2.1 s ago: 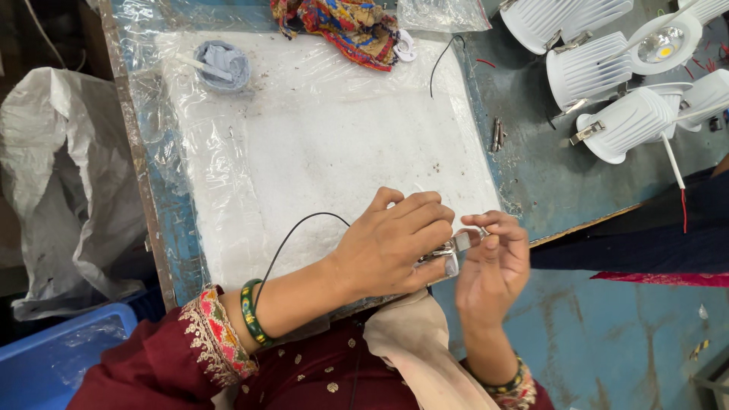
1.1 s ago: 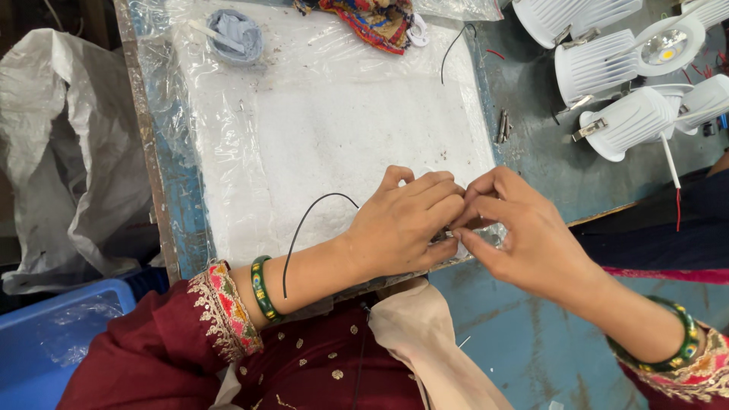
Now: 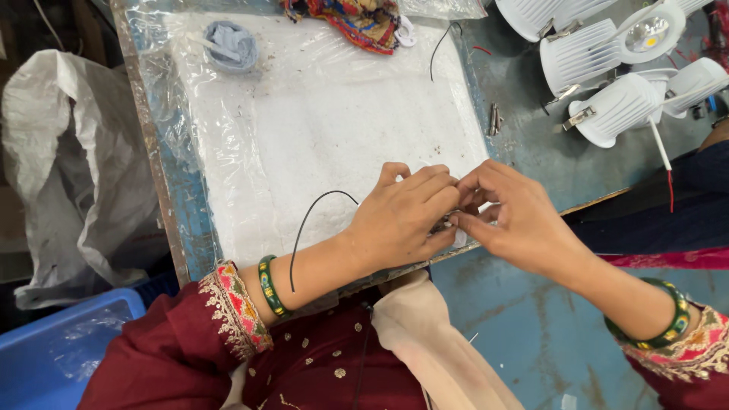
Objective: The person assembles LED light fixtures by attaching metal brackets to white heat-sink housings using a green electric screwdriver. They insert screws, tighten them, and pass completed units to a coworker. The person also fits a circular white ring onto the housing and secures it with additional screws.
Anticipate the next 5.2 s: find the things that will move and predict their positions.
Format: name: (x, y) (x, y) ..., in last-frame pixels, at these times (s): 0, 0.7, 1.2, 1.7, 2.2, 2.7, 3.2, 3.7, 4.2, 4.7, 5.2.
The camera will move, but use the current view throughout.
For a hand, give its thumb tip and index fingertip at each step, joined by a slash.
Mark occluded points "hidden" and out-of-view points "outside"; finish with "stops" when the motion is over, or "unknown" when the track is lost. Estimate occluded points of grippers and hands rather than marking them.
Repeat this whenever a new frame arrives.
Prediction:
white ribbed heat-sink housing with black and red wires: (428, 225) (431, 222) (435, 220) (425, 224) (416, 221) (397, 210) (368, 207) (361, 186) (407, 214) stops
metal spring-clip bracket: (450, 219) (450, 214) (452, 212) (435, 216) (423, 213) (416, 200) (351, 135) (345, 173) (400, 222) (413, 247) (437, 278)
left hand: (449, 229)/(450, 202) (456, 225)/(455, 192) (459, 224)/(462, 193) (447, 225)/(446, 199) (438, 223)/(435, 193) (417, 215)/(415, 188) (359, 151)/(346, 138) (352, 190)/(339, 170) (395, 230)/(394, 213) (417, 267)/(413, 243) (429, 293)/(426, 276)
right hand: (457, 219)/(459, 198) (462, 212)/(462, 194) (468, 210)/(471, 186) (469, 217)/(452, 212) (462, 218)/(450, 209) (422, 153)/(422, 145) (415, 218)/(427, 185) (365, 198)/(384, 165) (416, 228)/(427, 201) (415, 249)/(414, 228) (431, 280)/(432, 264)

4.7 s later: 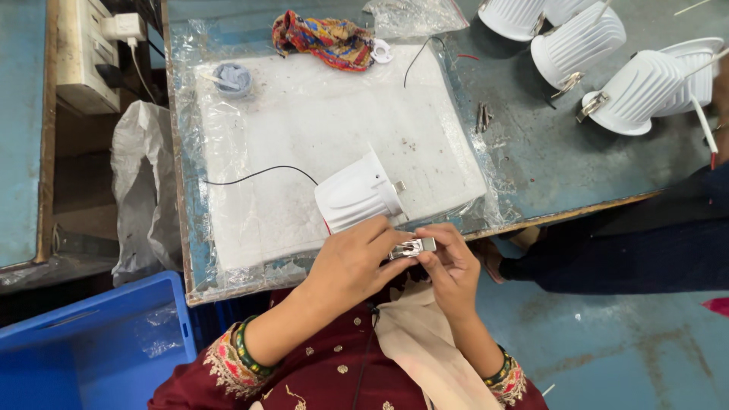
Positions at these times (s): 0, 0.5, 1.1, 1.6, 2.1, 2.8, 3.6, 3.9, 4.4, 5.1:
white ribbed heat-sink housing with black and red wires: (358, 196) (358, 196) (358, 196) (358, 196) (358, 196) (358, 196) (358, 196) (358, 196) (358, 196) (378, 207)
metal spring-clip bracket: (412, 247) (435, 278) (441, 287) (433, 300) (433, 294) (421, 283) (403, 221) (402, 216) (394, 201) (382, 161)
left hand: (410, 264)/(406, 240) (417, 288)/(418, 273) (422, 292)/(415, 284) (425, 305)/(416, 294) (426, 305)/(415, 289) (410, 287)/(416, 275) (384, 239)/(381, 232) (386, 222)/(383, 212) (387, 208)/(375, 201) (379, 171)/(374, 167)
right hand: (420, 252)/(420, 232) (435, 282)/(437, 267) (441, 292)/(440, 275) (447, 301)/(445, 288) (439, 300)/(451, 289) (441, 284)/(440, 273) (411, 227)/(418, 217) (409, 217)/(414, 206) (403, 200)/(405, 187) (421, 268)/(393, 154)

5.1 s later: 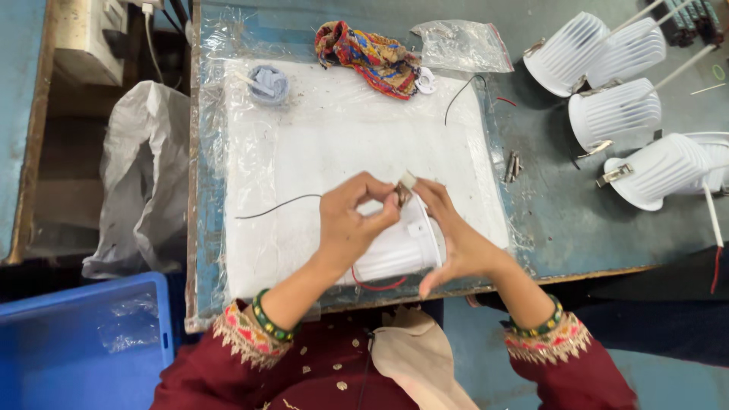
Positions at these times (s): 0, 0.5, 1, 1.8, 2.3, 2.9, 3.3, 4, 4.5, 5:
white ribbed heat-sink housing with black and red wires: (396, 241) (404, 256) (406, 253) (406, 244) (402, 251) (405, 252) (403, 253) (407, 252) (407, 242) (404, 245)
metal spring-clip bracket: (402, 189) (434, 242) (436, 254) (445, 256) (441, 268) (447, 267) (446, 270) (446, 265) (443, 258) (440, 258)
left hand: (398, 199)/(393, 194) (417, 246)/(412, 234) (418, 261)/(414, 248) (425, 267)/(425, 253) (436, 285)/(431, 253) (437, 282)/(437, 255) (438, 283)/(437, 258) (443, 279)/(456, 250) (442, 278)/(448, 245) (447, 278)/(449, 237)
right hand: (422, 302)/(412, 181) (436, 335)/(415, 205) (435, 331)/(419, 200) (466, 265)/(445, 245) (463, 283)/(449, 250) (430, 332)/(428, 208) (434, 332)/(425, 210) (435, 320)/(421, 207) (445, 317)/(428, 220) (461, 249)/(472, 240)

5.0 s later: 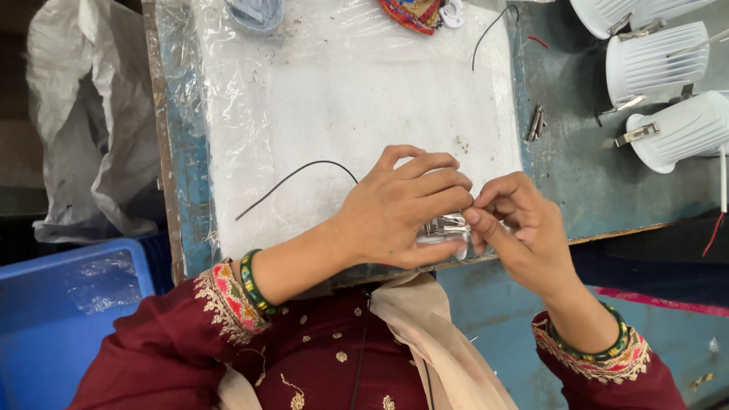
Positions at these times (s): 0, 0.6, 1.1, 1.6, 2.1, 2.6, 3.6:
white ribbed heat-sink housing with black and red wires: (421, 220) (426, 219) (426, 220) (426, 218) (427, 221) (424, 222) (405, 228)
metal spring-clip bracket: (449, 224) (462, 221) (459, 225) (460, 227) (466, 227) (467, 228) (437, 230)
left hand: (456, 247)/(462, 205) (448, 234)/(468, 202) (464, 281)/(469, 208) (460, 252)/(471, 205) (446, 230)/(470, 204) (444, 233)/(466, 215) (422, 237)/(438, 219)
right hand: (469, 214)/(481, 204) (480, 211)/(499, 194) (485, 214)/(497, 201) (485, 214)/(501, 200) (486, 215)/(499, 200) (520, 196)/(518, 177) (473, 236)/(470, 163)

